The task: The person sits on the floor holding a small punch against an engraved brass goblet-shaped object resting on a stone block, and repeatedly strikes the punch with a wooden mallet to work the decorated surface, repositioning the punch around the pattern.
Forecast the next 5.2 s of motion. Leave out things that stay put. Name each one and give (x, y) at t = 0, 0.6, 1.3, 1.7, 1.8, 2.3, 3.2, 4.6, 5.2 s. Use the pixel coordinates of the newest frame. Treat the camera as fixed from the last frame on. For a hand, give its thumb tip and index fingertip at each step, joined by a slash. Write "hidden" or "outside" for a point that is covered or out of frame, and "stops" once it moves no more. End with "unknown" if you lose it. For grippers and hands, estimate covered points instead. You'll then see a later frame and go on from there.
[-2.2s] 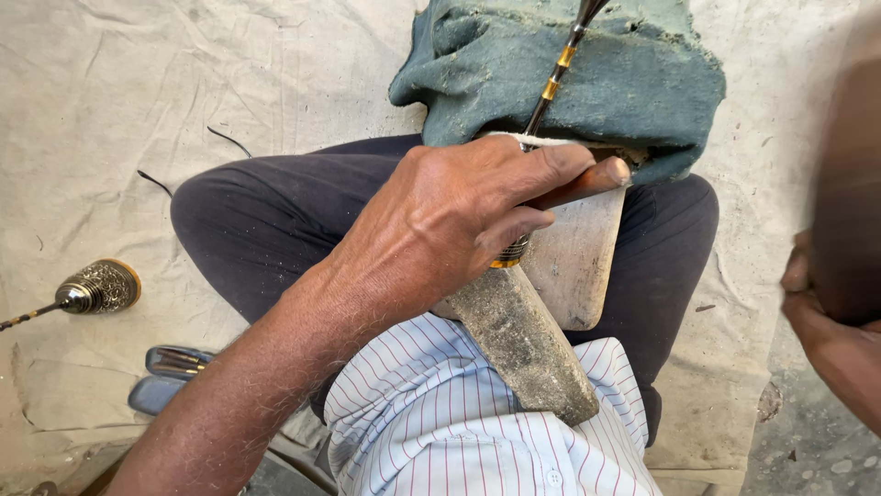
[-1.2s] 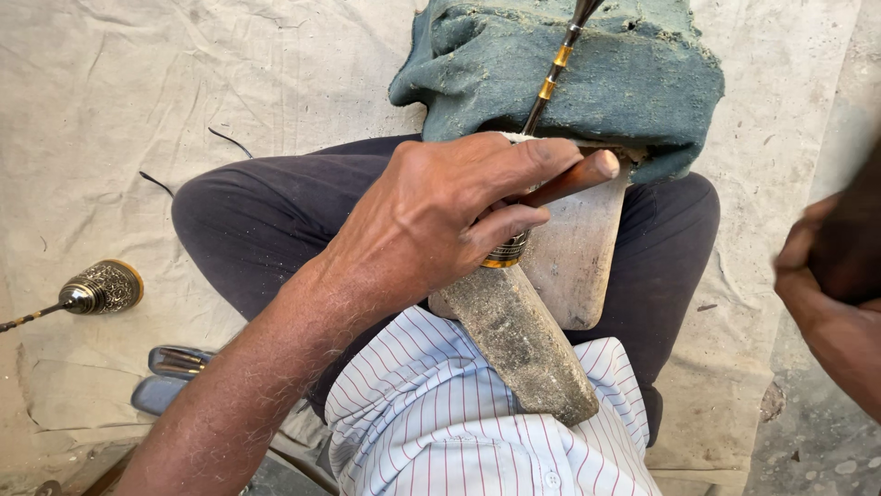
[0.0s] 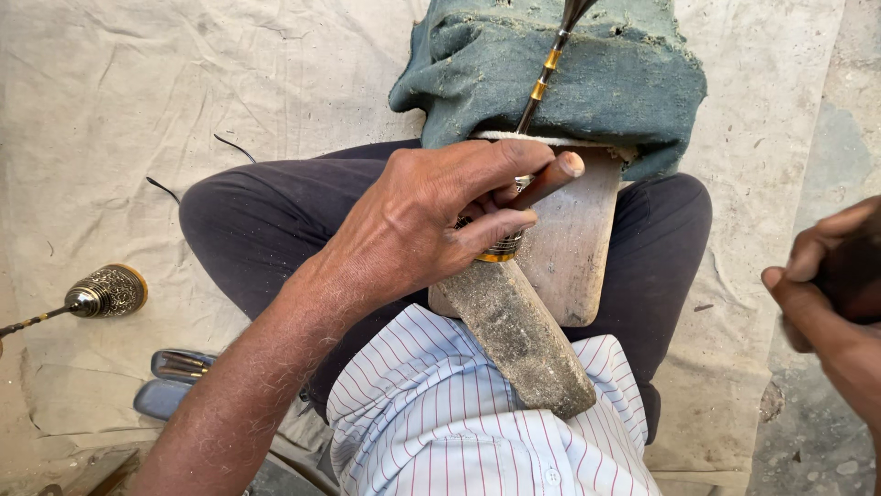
small metal punch: (546, 182) (559, 199) (556, 200) (557, 197) (557, 199) (553, 243) (453, 205) (549, 141) (569, 155)
wooden mallet: (854, 276) (851, 250) (831, 293) (850, 213) (844, 215) (724, 262) (592, 177) (849, 278) (868, 132)
engraved brass goblet: (520, 135) (516, 144) (513, 145) (513, 144) (514, 144) (513, 152) (511, 156) (532, 101) (528, 111)
left hand: (530, 227)/(559, 158) (528, 237)/(566, 172) (531, 233)/(563, 162) (531, 231)/(556, 173) (533, 231)/(560, 173) (533, 244)/(563, 216) (453, 209)/(461, 181) (535, 200)/(566, 109) (538, 204)/(571, 121)
right hand: (781, 278)/(796, 253) (781, 291)/(788, 271) (766, 283)/(800, 245) (787, 298)/(772, 287) (779, 303)/(774, 283) (735, 301)/(761, 274) (565, 276)/(562, 218) (738, 289)/(768, 249) (805, 260)/(799, 203)

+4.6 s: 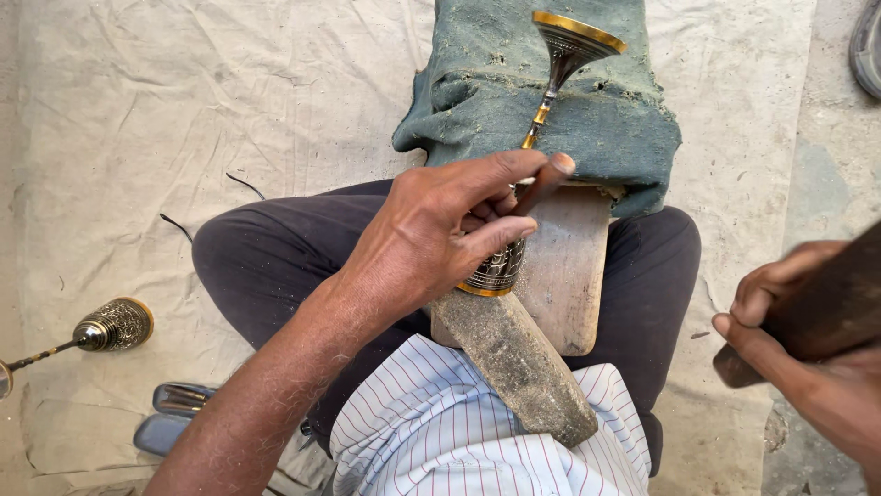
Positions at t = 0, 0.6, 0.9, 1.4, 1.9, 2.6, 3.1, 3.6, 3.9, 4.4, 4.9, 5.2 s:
small metal punch: (541, 186) (559, 197) (562, 199) (562, 197) (562, 200) (564, 197) (565, 194) (562, 196) (549, 206) (554, 189) stops
wooden mallet: (823, 306) (830, 173) (735, 222) (810, 180) (749, 220) (818, 198) (838, 223) (734, 218) (769, 219) (802, 194) (820, 258) (823, 263)
left hand: (530, 238)/(556, 159) (533, 241)/(560, 168) (536, 240)/(565, 170) (536, 241)/(564, 167) (533, 244)/(561, 168) (535, 243)/(569, 165) (539, 239)/(575, 161) (530, 243)/(565, 168) (531, 240)/(558, 173) (535, 229)/(556, 162) (530, 226)/(539, 157) (532, 229)/(549, 157)
right hand: (724, 317)/(748, 279) (785, 289)/(775, 236) (791, 264)/(771, 241) (819, 273)/(808, 246) (773, 272)/(784, 234) (778, 276)/(780, 249) (766, 276)/(775, 234) (772, 262)/(779, 239) (752, 287)/(782, 261) (709, 278)/(725, 255) (775, 251)/(782, 205) (772, 246)/(780, 212)

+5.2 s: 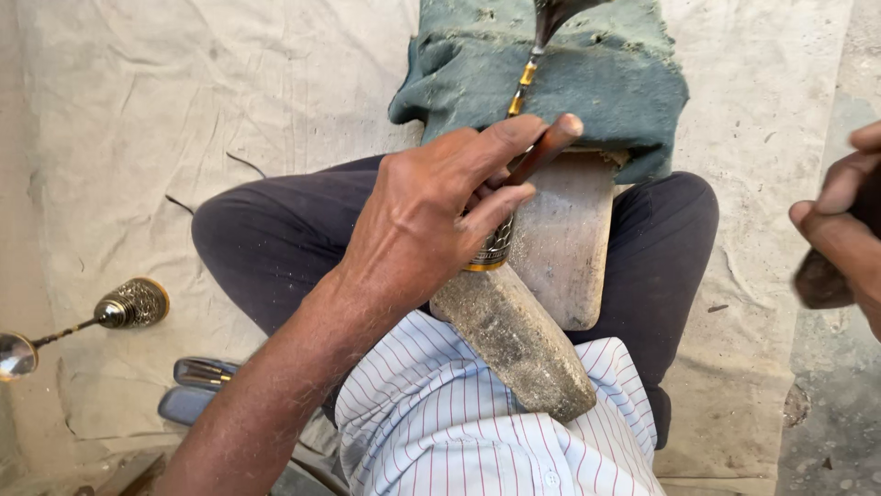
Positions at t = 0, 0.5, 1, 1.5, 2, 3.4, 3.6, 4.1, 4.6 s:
small metal punch: (545, 149) (553, 158) (560, 161) (563, 170) (540, 139) (507, 183) (477, 169) (539, 167) (549, 172)
wooden mallet: (854, 227) (860, 131) (859, 204) (803, 165) (862, 268) (783, 226) (792, 211) (787, 158) (805, 148)
engraved brass goblet: (512, 116) (512, 123) (512, 121) (510, 123) (509, 156) (504, 145) (499, 163) (505, 129) (501, 137)
left hand: (525, 197)/(539, 117) (530, 204)/(548, 122) (530, 208)/(557, 130) (529, 214)/(562, 133) (530, 192)/(545, 109) (511, 223)/(514, 164) (500, 207)/(490, 142) (525, 212)/(547, 146) (530, 214)/(547, 146)
right hand: (796, 210)/(807, 172) (804, 235)/(812, 200) (794, 238)/(802, 203) (804, 250)/(812, 237) (807, 249)/(823, 229) (678, 293)/(704, 253) (690, 296)/(716, 246) (744, 272)/(748, 259) (756, 243)/(755, 208)

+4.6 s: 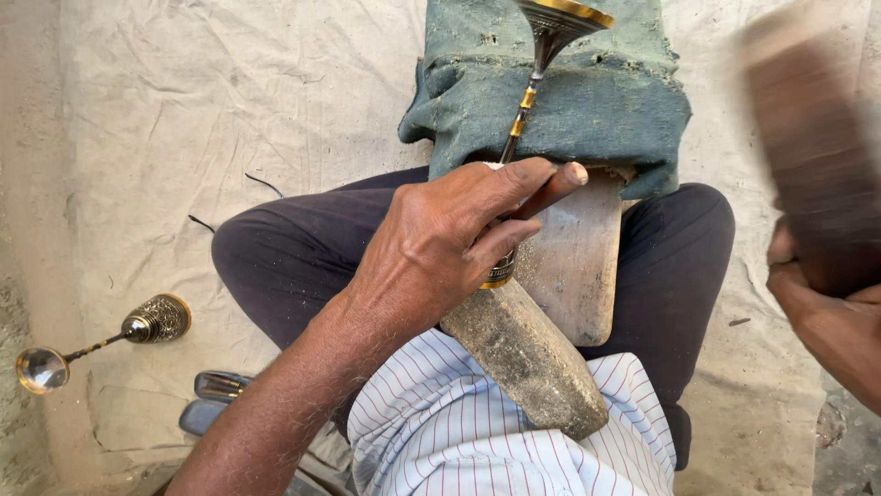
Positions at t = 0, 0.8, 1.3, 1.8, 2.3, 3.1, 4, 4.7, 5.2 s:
small metal punch: (553, 190) (557, 190) (560, 189) (555, 194) (555, 189) (560, 193) (564, 205) (524, 194) (509, 200)
wooden mallet: (819, 158) (756, 181) (845, 170) (740, 201) (740, 195) (847, 183) (758, 209) (808, 195) (788, 165)
left hand: (536, 231)/(550, 165) (536, 233)/(555, 165) (535, 232)/(554, 165) (533, 233)/(551, 166) (533, 231)/(550, 158) (537, 232)/(555, 170) (540, 235)/(562, 173) (523, 241)/(536, 174) (515, 233)/(509, 177)
right hand: (773, 256)/(770, 220) (793, 264)/(786, 215) (796, 256)/(790, 212) (826, 257)/(815, 235) (802, 240)/(804, 209) (795, 266)/(803, 227) (776, 280)/(788, 256) (722, 293)/(743, 242) (797, 263)/(800, 236)

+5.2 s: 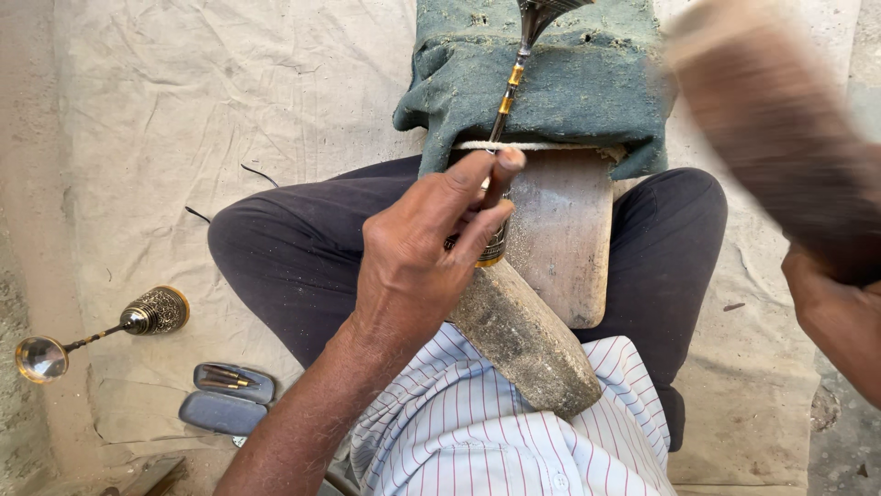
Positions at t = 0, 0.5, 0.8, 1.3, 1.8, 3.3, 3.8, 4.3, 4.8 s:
small metal punch: (500, 178) (507, 179) (508, 180) (514, 188) (513, 184) (521, 171) (521, 172) (522, 183) (362, 176)
wooden mallet: (778, 145) (804, 125) (848, 168) (844, 122) (813, 124) (872, 115) (694, 154) (720, 140) (752, 215)
engraved brass goblet: (493, 143) (492, 147) (493, 145) (490, 155) (490, 148) (496, 138) (497, 139) (491, 153) (481, 165)
left hand: (506, 211)/(499, 153) (507, 212)/(500, 149) (508, 214)/(501, 151) (511, 216)/(506, 167) (512, 214)/(505, 155) (513, 211)/(513, 143) (514, 207)/(508, 143) (512, 213)/(508, 157) (408, 214)/(368, 160)
right hand: (787, 241)/(790, 215) (771, 222)/(780, 189) (758, 223)/(768, 195) (762, 218)/(766, 182) (784, 208)/(801, 173) (803, 212)/(824, 167) (774, 203)/(777, 160) (775, 195)/(788, 162) (689, 283)/(708, 250)

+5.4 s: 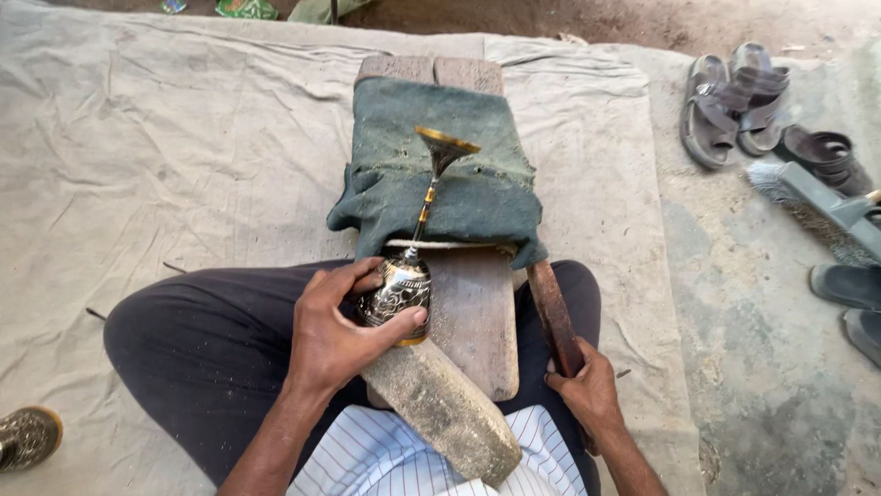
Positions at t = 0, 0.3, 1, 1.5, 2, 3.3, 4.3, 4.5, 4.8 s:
small metal punch: hidden hidden (354, 256) (398, 250) (401, 254) (366, 254) (381, 296) (417, 325) (358, 289)
wooden mallet: (555, 324) (553, 322) (566, 334) (600, 354) (646, 341) (513, 185) (499, 251) (451, 269) (459, 296)
left hand: (417, 319)/(375, 259) (399, 310)/(386, 266) (367, 281)/(369, 245) (405, 291)/(401, 232) (412, 296)/(405, 235) (395, 280)/(369, 244) (378, 316)/(375, 279) (378, 338)/(396, 299) (367, 304)/(365, 271)
right hand: (549, 376)/(554, 356) (550, 378)/(559, 352) (558, 387)/(564, 359) (573, 377)/(582, 353) (614, 347)/(632, 295) (566, 202)/(538, 157) (494, 336)/(492, 294) (451, 352)/(447, 303) (467, 366)/(467, 315)

